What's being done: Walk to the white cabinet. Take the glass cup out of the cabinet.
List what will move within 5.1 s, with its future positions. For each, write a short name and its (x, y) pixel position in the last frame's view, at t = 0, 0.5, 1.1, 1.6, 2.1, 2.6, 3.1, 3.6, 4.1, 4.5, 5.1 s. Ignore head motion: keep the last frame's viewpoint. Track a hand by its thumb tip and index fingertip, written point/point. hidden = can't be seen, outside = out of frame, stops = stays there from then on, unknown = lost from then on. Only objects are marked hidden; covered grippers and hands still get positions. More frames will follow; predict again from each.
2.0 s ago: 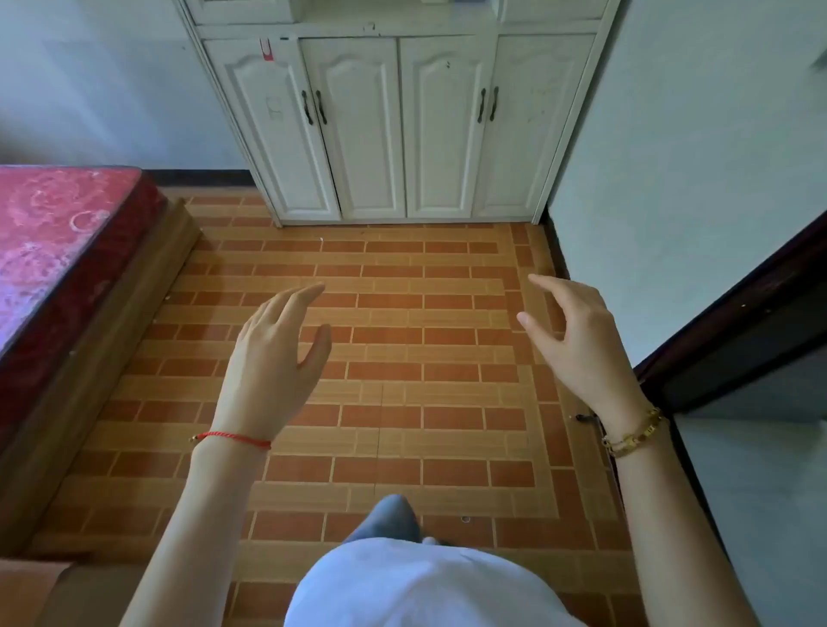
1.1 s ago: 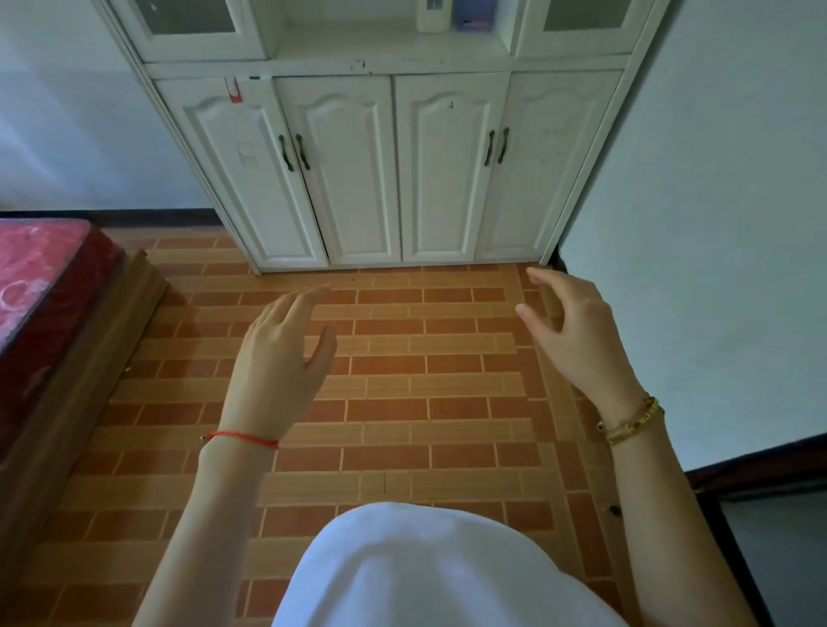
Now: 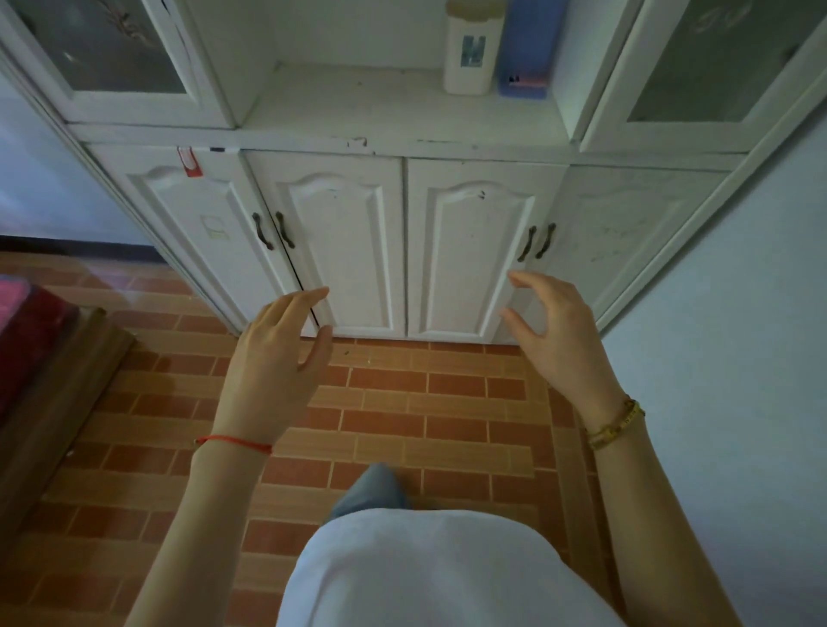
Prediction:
left hand: (326, 331)/(323, 291) (312, 189)/(313, 166) (312, 137)/(313, 118) (339, 62)/(339, 39) outside outside outside outside outside outside outside
right hand: (502, 309)/(511, 274) (442, 193)/(452, 172) (422, 148)/(432, 127) (438, 72)/(447, 48) outside outside unknown

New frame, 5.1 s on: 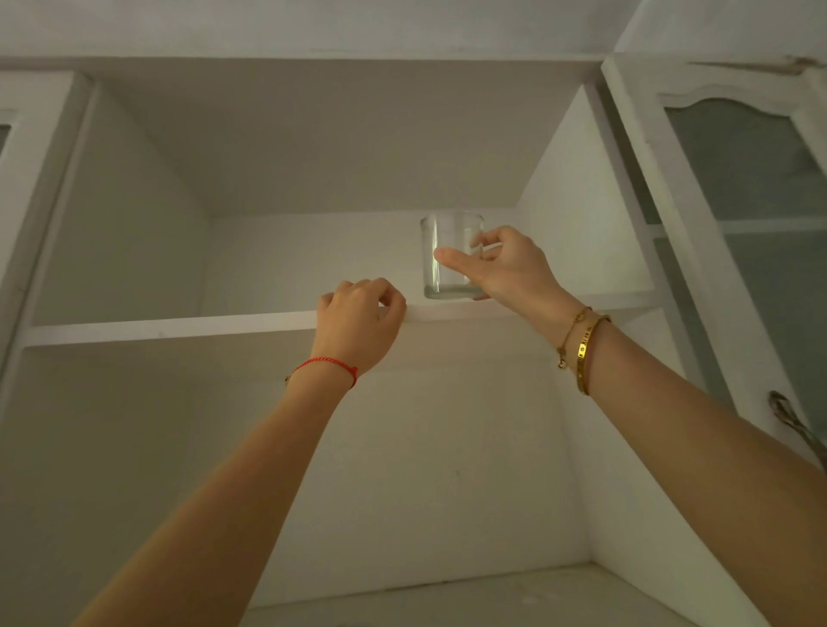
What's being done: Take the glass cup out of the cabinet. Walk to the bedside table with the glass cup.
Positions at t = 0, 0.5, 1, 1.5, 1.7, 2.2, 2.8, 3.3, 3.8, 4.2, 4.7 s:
clear glass cup: (454, 257) (433, 340) outside outside outside outside hidden hidden hidden hidden hidden
left hand: (390, 292)/(397, 305) (352, 370)/(362, 366) outside outside outside unknown
right hand: (436, 248)/(471, 242) (418, 334)/(448, 317) outside/(414, 537) outside outside unknown

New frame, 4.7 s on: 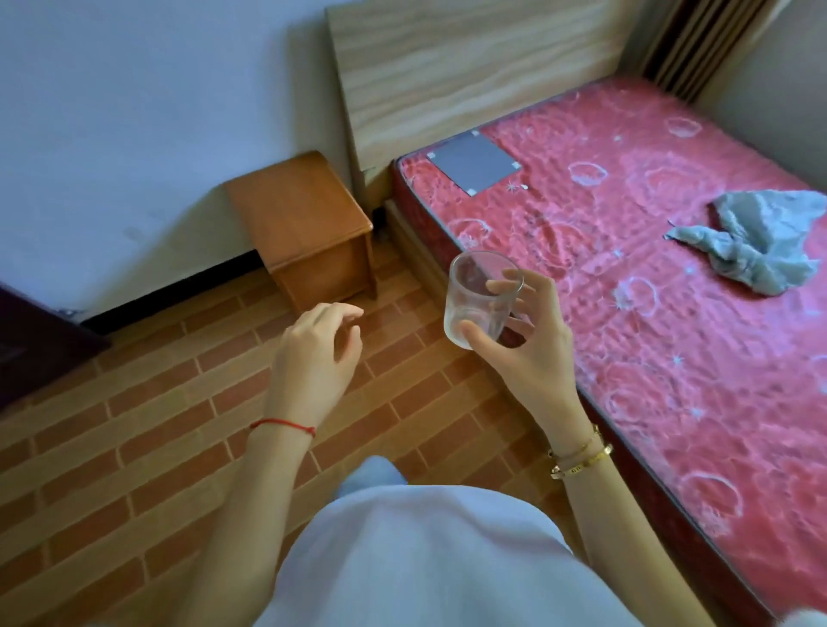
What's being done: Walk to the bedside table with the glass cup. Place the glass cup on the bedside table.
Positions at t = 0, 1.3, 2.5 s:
clear glass cup: (481, 300) (294, 80) (287, 160)
left hand: (353, 329)/(360, 315) (239, 115)/(238, 113) (270, 203)/(261, 197)
right hand: (464, 323)/(508, 273) (289, 90)/(300, 68) (283, 168)/(291, 153)

